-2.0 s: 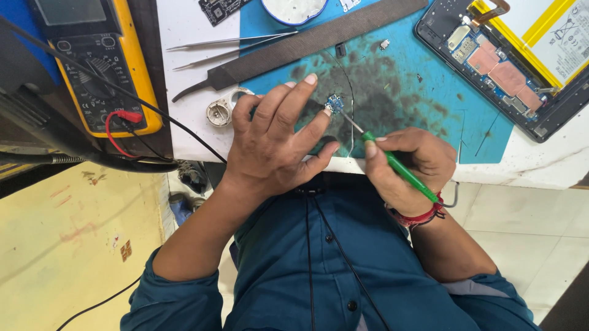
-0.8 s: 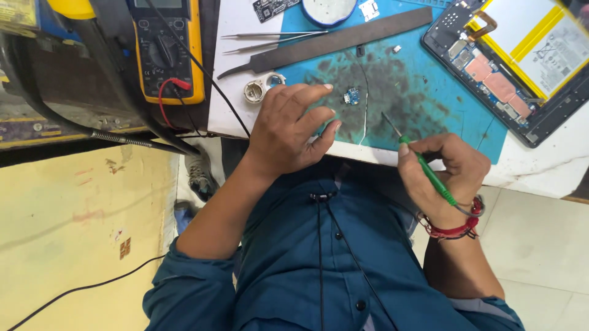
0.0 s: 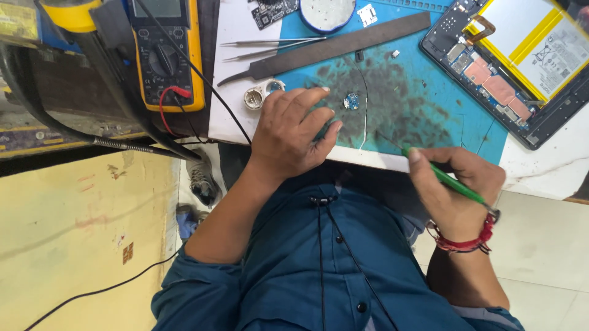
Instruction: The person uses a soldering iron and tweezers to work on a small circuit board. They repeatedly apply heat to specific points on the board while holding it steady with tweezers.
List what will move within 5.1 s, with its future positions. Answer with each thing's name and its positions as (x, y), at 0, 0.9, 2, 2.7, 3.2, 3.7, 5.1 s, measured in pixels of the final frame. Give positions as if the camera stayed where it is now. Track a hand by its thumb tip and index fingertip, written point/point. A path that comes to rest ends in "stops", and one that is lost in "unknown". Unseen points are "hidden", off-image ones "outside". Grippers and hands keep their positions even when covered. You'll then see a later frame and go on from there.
green soldering iron: (436, 173) (420, 178) (431, 170) (426, 166) (426, 166) (426, 167) (438, 147)
white folding magnifier loupe: (263, 95) (263, 95) (263, 95) (263, 95) (259, 91) (276, 94) (288, 81)
left hand: (336, 124)/(326, 115) (336, 121)/(326, 111) (335, 119)/(326, 111) (308, 117)/(289, 94) (284, 113)/(254, 86) (276, 108)/(255, 81) (357, 117)/(346, 84)
right hand: (414, 150)/(423, 151) (408, 174)/(406, 162) (414, 151)/(422, 151) (410, 158)/(419, 151) (411, 155)/(421, 149) (412, 157)/(422, 150) (416, 134)/(422, 122)

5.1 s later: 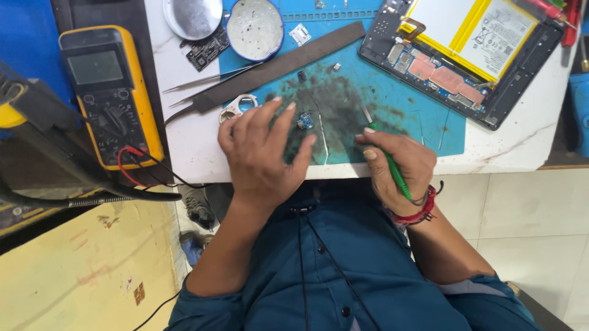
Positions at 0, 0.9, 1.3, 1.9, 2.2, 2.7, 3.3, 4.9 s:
green soldering iron: (387, 154) (378, 146) (375, 153) (360, 156) (358, 157) (334, 146) (336, 130) (347, 159)
small blue circuit board: (306, 120) (306, 120) (306, 120) (306, 120) (306, 120) (306, 120) (289, 125) (291, 130)
round silver lid: (194, 14) (194, 14) (187, 33) hidden hidden hidden hidden hidden
left hand: (308, 137)/(289, 109) (240, 76)/(205, 43) (204, 45)/(147, 18) (175, 187)/(148, 180) (175, 195)/(152, 188) (197, 175)/(179, 167) (286, 143)/(282, 127) (294, 146)/(288, 133)
right hand: (366, 145)/(368, 133) (354, 148)/(362, 132) (357, 152)/(361, 136) (350, 149)/(354, 138) (347, 150)/(352, 141) (324, 145)/(314, 123) (328, 140)/(334, 111) (332, 152)/(338, 148)

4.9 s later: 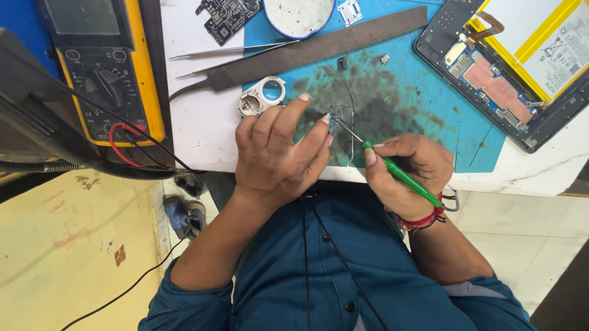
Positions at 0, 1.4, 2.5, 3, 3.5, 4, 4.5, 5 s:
green soldering iron: (388, 164) (387, 162) (386, 162) (387, 162) (386, 162) (385, 161) (387, 167) (408, 182)
left hand: (327, 138)/(324, 123) (327, 137)/(324, 122) (327, 137)/(324, 122) (326, 137)/(323, 121) (326, 136)/(323, 120) (325, 136)/(322, 121) (323, 148)/(321, 129) (323, 151)/(323, 132)
right hand: (371, 151)/(381, 148) (370, 150)/(378, 147) (369, 151)/(376, 148) (370, 150)/(377, 147) (369, 151)/(377, 147) (368, 150)/(374, 148) (375, 155)/(383, 152) (392, 163)/(404, 159)

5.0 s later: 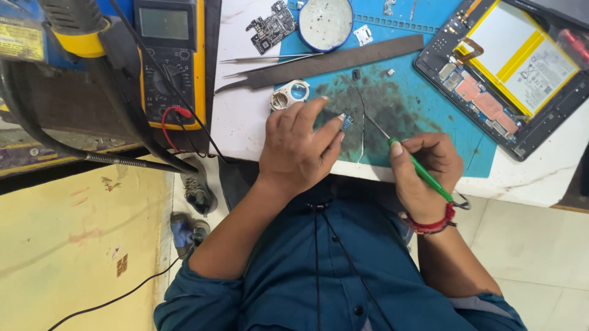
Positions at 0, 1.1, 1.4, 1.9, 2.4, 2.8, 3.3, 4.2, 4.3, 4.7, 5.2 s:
green soldering iron: (411, 161) (394, 150) (392, 149) (390, 151) stops
left hand: (340, 137)/(340, 119) (343, 124)/(341, 107) (341, 125)/(339, 110) (341, 127)/(339, 113) stops
right hand: (397, 145)/(407, 143) (379, 140)/(389, 139) (376, 139)/(386, 137) (374, 143)/(384, 140) (375, 142)/(385, 139) (371, 142)/(382, 139) (367, 142)/(381, 140) (367, 144)/(379, 141) (372, 141)/(381, 138) stops

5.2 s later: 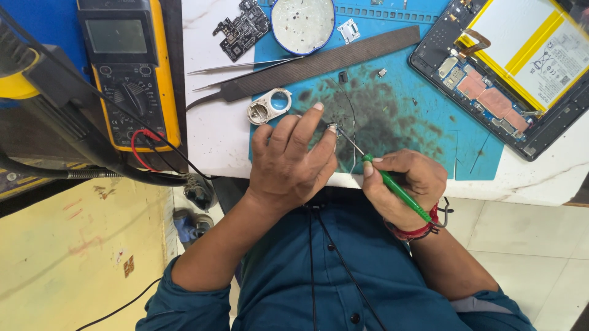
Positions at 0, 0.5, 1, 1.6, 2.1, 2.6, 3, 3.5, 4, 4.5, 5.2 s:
green soldering iron: (384, 176) (384, 176) (384, 176) (385, 176) (383, 175) (383, 175) (383, 175) (382, 175) (389, 175) (406, 174) (385, 179)
right hand: (368, 165)/(379, 163) (368, 165)/(379, 164) (368, 165)/(379, 164) (368, 164)/(379, 163) (366, 164)/(378, 162) (367, 162)/(377, 161) (366, 162)/(378, 161) (366, 163)/(376, 162) (375, 162)/(387, 160) (395, 163)/(409, 160) (369, 166)/(383, 164)

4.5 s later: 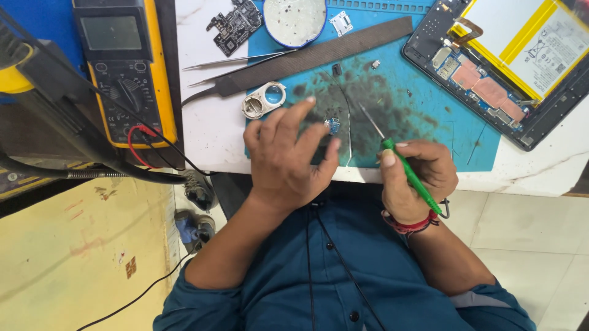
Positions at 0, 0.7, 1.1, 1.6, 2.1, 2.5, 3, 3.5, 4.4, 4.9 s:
green soldering iron: (402, 163) (382, 168) (376, 170) (376, 168) (384, 163) (387, 162) (399, 160) (392, 168) stops
white folding magnifier loupe: (263, 101) (263, 101) (263, 101) (263, 101) (263, 101) (265, 107) (323, 138) stops
left hand: (334, 142)/(325, 126) (324, 140)/(318, 127) (326, 140)/(324, 128) (326, 140)/(324, 128) (288, 122)/(261, 85) (279, 118)/(256, 90) (332, 148)/(321, 122) stops
right hand: (391, 152)/(405, 149) (365, 156)/(379, 154) (358, 158)/(371, 157) (357, 157)/(370, 155) (371, 155)/(383, 150) (372, 153)/(386, 148) (384, 150)/(388, 143) (375, 155)/(382, 150) (370, 156)/(378, 153) (370, 156)/(379, 152)

